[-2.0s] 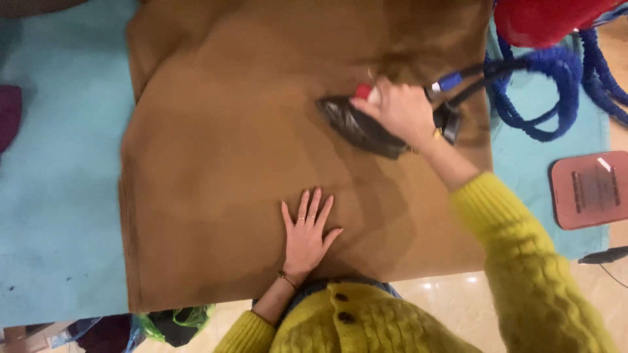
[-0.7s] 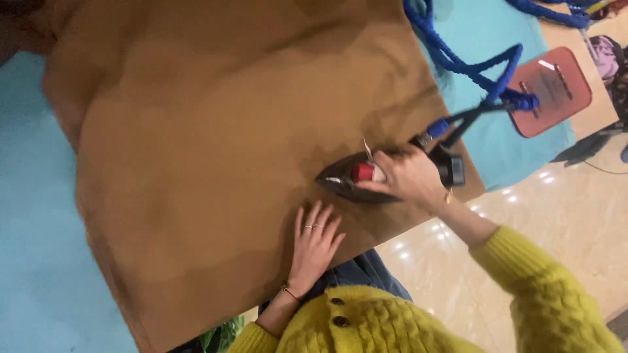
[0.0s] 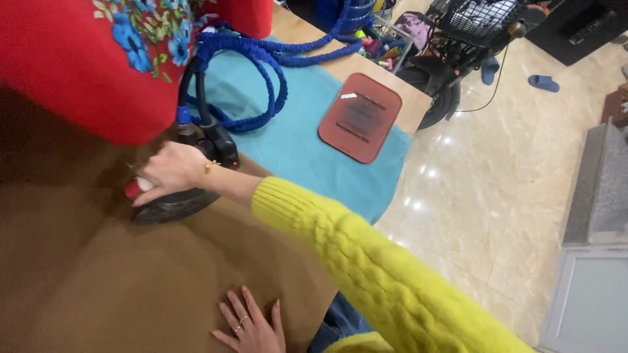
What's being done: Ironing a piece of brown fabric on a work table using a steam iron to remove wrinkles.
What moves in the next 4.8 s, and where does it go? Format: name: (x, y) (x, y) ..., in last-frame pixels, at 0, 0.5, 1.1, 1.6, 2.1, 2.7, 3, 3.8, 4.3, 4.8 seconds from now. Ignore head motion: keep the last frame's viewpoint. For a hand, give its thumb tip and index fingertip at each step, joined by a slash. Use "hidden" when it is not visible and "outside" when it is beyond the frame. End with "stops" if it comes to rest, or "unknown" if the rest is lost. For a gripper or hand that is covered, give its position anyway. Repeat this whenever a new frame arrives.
black steam iron with red knob: (182, 186) (194, 187) (268, 271) (185, 201) (216, 224) (261, 255) (202, 183) (257, 303) (148, 274) (132, 254)
left hand: (276, 300)/(242, 288) (307, 310)/(287, 289) (230, 342)/(188, 343) (235, 338)/(194, 337) (226, 339)/(188, 338) outside outside outside outside outside
right hand: (135, 206)/(151, 176) (153, 205)/(165, 174) (257, 300)/(261, 267) (148, 217)/(163, 183) (190, 242)/(207, 208) (248, 285)/(252, 252) (168, 196)/(184, 162) (250, 338)/(252, 303) (109, 297)/(126, 256) (80, 275)/(100, 237)

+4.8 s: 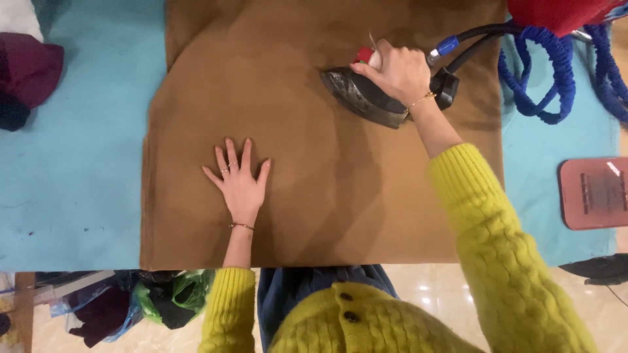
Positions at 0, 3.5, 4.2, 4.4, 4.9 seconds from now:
black steam iron with red knob: (383, 90) (424, 170) (455, 148) (456, 108) (457, 154)
right hand: (354, 67)/(383, 61) (395, 166)/(410, 134) (430, 137)/(456, 109) (433, 84)/(463, 75) (430, 148)/(457, 138)

